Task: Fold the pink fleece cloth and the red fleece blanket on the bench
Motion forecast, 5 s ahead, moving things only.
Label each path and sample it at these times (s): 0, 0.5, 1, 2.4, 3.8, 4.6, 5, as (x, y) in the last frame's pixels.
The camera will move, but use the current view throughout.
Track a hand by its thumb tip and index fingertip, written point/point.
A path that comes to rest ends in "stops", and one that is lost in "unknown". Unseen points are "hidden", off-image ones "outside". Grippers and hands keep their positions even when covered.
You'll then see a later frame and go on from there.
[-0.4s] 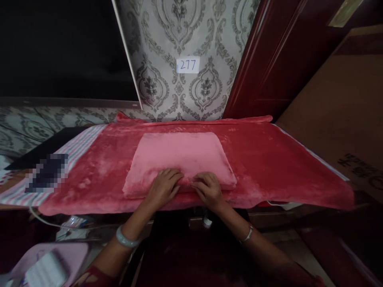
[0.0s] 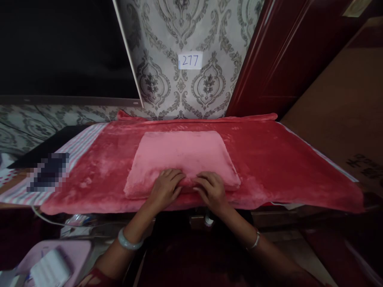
left hand: (179, 185)/(187, 177) (189, 187)/(190, 180) (185, 179)/(188, 182) (179, 187)/(185, 179) (165, 180)/(171, 182) (151, 183)/(157, 184) (148, 192)/(153, 179)
right hand: (196, 185)/(192, 182) (196, 182)/(191, 183) (192, 184)/(190, 180) (194, 177)/(190, 181) (178, 180)/(175, 183) (168, 182)/(165, 185) (158, 194)/(156, 183)

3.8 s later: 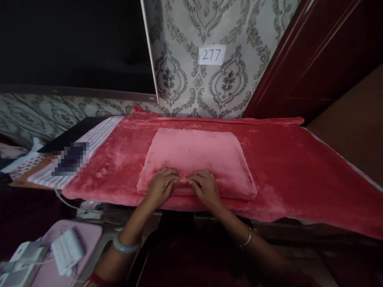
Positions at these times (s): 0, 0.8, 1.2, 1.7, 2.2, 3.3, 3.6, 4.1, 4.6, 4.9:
left hand: (177, 179)/(182, 181) (163, 181)/(168, 182) (159, 189)/(164, 177) (153, 180)/(162, 178) (152, 189)/(155, 177) (153, 180)/(155, 185) (147, 181)/(152, 178) (167, 185)/(170, 181) (182, 191)/(182, 177) (183, 179)/(184, 183)
right hand: (189, 180)/(186, 183) (179, 182)/(176, 184) (169, 193)/(167, 181) (174, 177)/(171, 182) (164, 191)/(161, 181) (171, 184)/(166, 182) (178, 180)/(172, 179) (185, 186)/(180, 181) (206, 186)/(201, 178) (214, 182)/(208, 178)

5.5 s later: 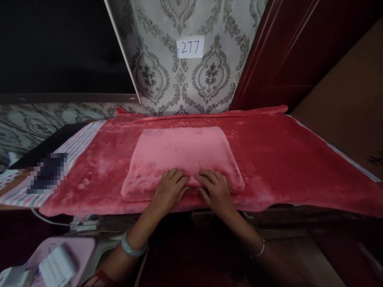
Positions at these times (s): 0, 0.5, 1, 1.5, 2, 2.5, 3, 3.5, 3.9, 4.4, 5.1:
left hand: (187, 186)/(190, 180) (188, 184)/(191, 175) (190, 184)/(194, 174) (187, 182)/(196, 174) (192, 185)/(205, 174) (179, 187)/(189, 176) (178, 181)/(184, 178) (179, 180)/(184, 179) (185, 182)/(188, 172) (189, 170)/(190, 175) (189, 176)/(191, 175)
right hand: (200, 185)/(194, 177) (210, 182)/(205, 176) (245, 177)/(239, 171) (239, 178)/(237, 168) (224, 183)/(224, 167) (227, 185)/(223, 168) (209, 179)/(203, 174) (201, 186)/(198, 172) (199, 173)/(202, 179) (199, 172)/(200, 177) (193, 184)/(192, 172)

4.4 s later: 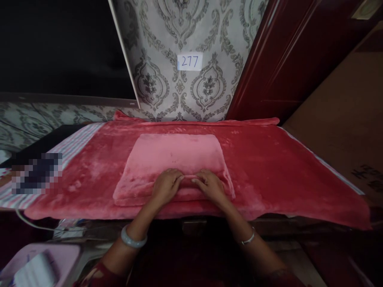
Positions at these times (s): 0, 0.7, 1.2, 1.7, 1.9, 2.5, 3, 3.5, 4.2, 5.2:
left hand: (182, 176)/(183, 181) (182, 182)/(184, 181) (177, 175)/(182, 180) (168, 187)/(166, 180) (165, 178)/(165, 180) (155, 174)/(158, 179) (148, 181)/(148, 185) (144, 179)/(144, 184) (151, 193)/(155, 178) (184, 198)/(198, 182)
right hand: (193, 179)/(194, 184) (186, 190)/(186, 178) (187, 176)/(186, 181) (189, 174)/(189, 181) (189, 173)/(188, 180) (189, 174)/(189, 181) (189, 173)/(189, 181) (205, 184)/(200, 176) (219, 191)/(214, 175) (202, 189)/(200, 171)

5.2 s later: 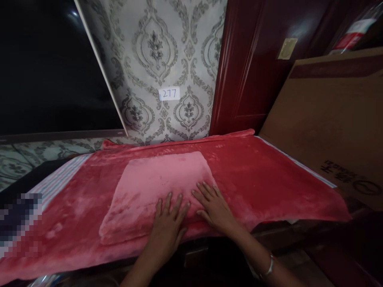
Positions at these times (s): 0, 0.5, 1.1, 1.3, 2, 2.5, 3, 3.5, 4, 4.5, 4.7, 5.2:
left hand: (178, 223)/(189, 202) (159, 204)/(163, 189) (141, 206)/(141, 191) (136, 229)/(138, 208) (129, 212)/(133, 205) (153, 244)/(155, 220) (186, 244)/(190, 220) (138, 235)/(134, 219) (131, 237)/(138, 219) (144, 229)/(146, 207) (143, 230)/(145, 209) (160, 209)/(164, 191)
right hand: (196, 209)/(191, 190) (193, 189)/(190, 179) (191, 189)/(190, 176) (190, 192)/(187, 182) (172, 196)/(170, 201) (171, 196)/(175, 200) (171, 197)/(173, 201) (171, 197)/(174, 201) (172, 209)/(164, 207) (200, 213)/(189, 198) (201, 214)/(188, 199) (188, 197)/(186, 181)

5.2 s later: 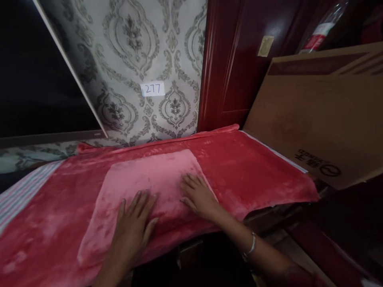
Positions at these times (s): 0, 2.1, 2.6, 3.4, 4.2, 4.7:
folded pink fleece cloth: (150, 198) (157, 201) (159, 201) (161, 188) (160, 189) (156, 187)
left hand: (150, 216)/(154, 196) (108, 207)/(105, 198) (106, 205)/(107, 193) (103, 183)/(100, 165) (106, 214)/(102, 198) (101, 213)/(99, 201)
right hand: (180, 199)/(176, 183) (184, 171)/(188, 162) (194, 176)/(199, 164) (193, 164)/(197, 153) (201, 184)/(203, 171) (204, 196)/(205, 176)

